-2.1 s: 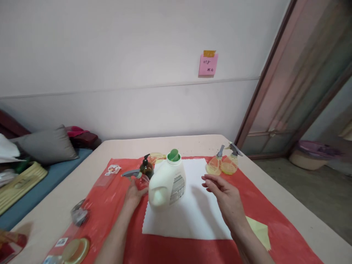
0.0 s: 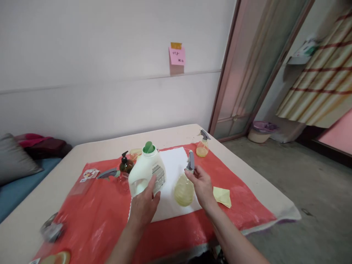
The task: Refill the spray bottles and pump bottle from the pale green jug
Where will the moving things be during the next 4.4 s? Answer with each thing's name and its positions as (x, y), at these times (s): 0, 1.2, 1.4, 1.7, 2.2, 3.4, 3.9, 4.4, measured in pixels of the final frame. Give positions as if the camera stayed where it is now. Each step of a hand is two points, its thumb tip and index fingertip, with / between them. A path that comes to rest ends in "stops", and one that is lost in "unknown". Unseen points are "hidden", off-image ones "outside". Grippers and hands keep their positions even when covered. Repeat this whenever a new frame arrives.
ribbed yellow spray bottle: (184, 190) (185, 191) (180, 192) (182, 194) (180, 190) (142, 189) (124, 168) (128, 156)
grey and green spray head: (191, 161) (191, 162) (193, 161) (194, 163) (199, 158) (224, 157) (209, 158) (214, 157)
left hand: (156, 192)/(154, 175) (160, 188)/(153, 176) (183, 201)/(166, 177) (187, 205)/(169, 183) (172, 191)/(168, 181) (136, 184)/(141, 179) (108, 164)/(113, 163) (117, 149)/(115, 151)
right hand: (185, 170)/(186, 167) (181, 172)/(182, 168) (182, 171)/(182, 166) (183, 172)/(183, 168) (194, 168)/(192, 163) (215, 156)/(216, 157) (199, 160)/(197, 160) (201, 159)/(198, 159)

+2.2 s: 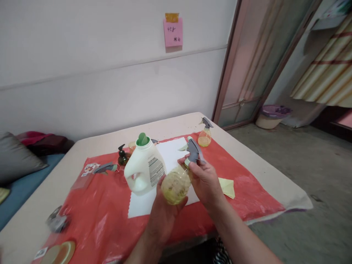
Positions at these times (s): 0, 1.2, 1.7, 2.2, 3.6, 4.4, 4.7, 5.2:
ribbed yellow spray bottle: (176, 186) (136, 185) (114, 164) (116, 151) (122, 130) (107, 156) (140, 178) (157, 189)
grey and green spray head: (193, 151) (226, 149) (207, 151) (210, 150) (213, 149) (211, 150) (214, 146) (188, 157)
left hand: (167, 186)/(165, 175) (130, 180)/(136, 174) (95, 161)/(102, 159) (103, 144)/(103, 146) (127, 121)/(115, 116) (92, 150)/(98, 150) (122, 173)/(127, 170) (140, 182)/(143, 178)
right hand: (190, 161)/(188, 156) (215, 147)/(216, 148) (197, 152)/(195, 152) (200, 151)/(197, 151) (200, 151)/(198, 151) (200, 151)/(198, 152) (204, 150)/(203, 147) (184, 166)/(181, 160)

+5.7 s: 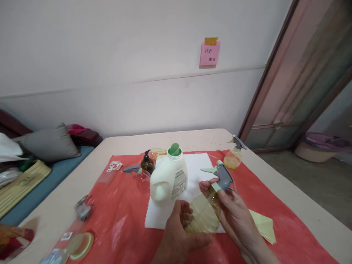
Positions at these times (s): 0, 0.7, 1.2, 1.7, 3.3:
ribbed yellow spray bottle: (202, 214) (195, 216) (194, 217) (191, 219) (136, 198)
grey and green spray head: (222, 176) (207, 190) (210, 198) (203, 197) (131, 178)
left hand: (211, 236)/(191, 207) (194, 227)/(190, 200) (199, 218)/(187, 195) (200, 219)/(186, 193) (143, 191)/(121, 184)
right hand: (219, 187)/(213, 180) (198, 205)/(193, 195) (189, 206)/(194, 195) (188, 208)/(191, 198) (225, 176)/(221, 176)

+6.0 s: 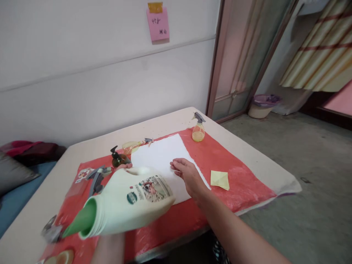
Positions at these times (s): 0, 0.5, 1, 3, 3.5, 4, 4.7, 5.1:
pale green jug: (125, 202) (150, 180) (154, 176) stops
ribbed yellow spray bottle: (198, 132) (198, 132) (196, 134) (153, 204) (119, 183) (120, 170) (121, 154) (120, 149)
grey and green spray head: (199, 118) (199, 118) (199, 119) hidden (219, 118) (270, 104) (293, 99) (293, 101)
left hand: (122, 169)/(128, 168) (134, 175)/(130, 167) (133, 178)/(127, 167) (126, 207)/(152, 195) (100, 193)/(105, 181) unknown
right hand: (173, 162)/(172, 162) (189, 149)/(190, 149) (196, 119)/(198, 119) unknown

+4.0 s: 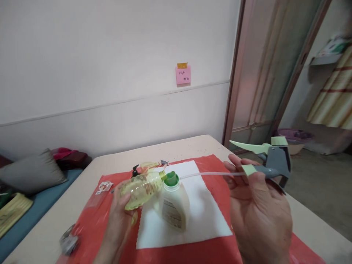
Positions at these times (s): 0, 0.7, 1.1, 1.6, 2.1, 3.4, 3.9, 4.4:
ribbed yellow spray bottle: (144, 188) (148, 173) (149, 169) (150, 164) (155, 159) (146, 197) (145, 242) (133, 235)
grey and green spray head: (275, 161) (294, 160) (294, 161) (291, 160) (302, 160) (279, 161) hidden hidden
right hand: (252, 167)/(246, 163) (270, 164)/(260, 162) (270, 164)/(259, 162) (266, 165)/(257, 161) (276, 165)/(265, 161) (257, 167)/(250, 162) unknown

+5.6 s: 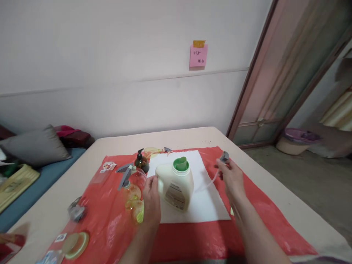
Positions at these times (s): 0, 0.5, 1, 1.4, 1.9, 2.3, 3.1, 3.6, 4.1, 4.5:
pale green jug: (176, 184) (176, 182) (176, 190) (182, 195) (195, 174) (200, 167) (195, 171) (193, 172) (193, 168) (181, 168)
grey and green spray head: (224, 158) (187, 160) (160, 162) stops
left hand: (156, 178)/(159, 178) (185, 196)/(160, 182) (181, 195)/(177, 173) (179, 201)/(174, 182) (161, 181)/(162, 177) (166, 185)/(169, 184) (164, 186)/(164, 183) (167, 186)/(163, 183) (170, 189)/(165, 184) (181, 200)/(175, 191)
right hand: (217, 158)/(218, 163) (187, 170)/(186, 163) (189, 184)/(186, 179) (196, 181)/(191, 170) (208, 160)/(208, 160) (215, 161)/(214, 162) (208, 172)/(215, 173) (207, 173)/(212, 173) (204, 171)/(208, 170) (191, 171)/(192, 167)

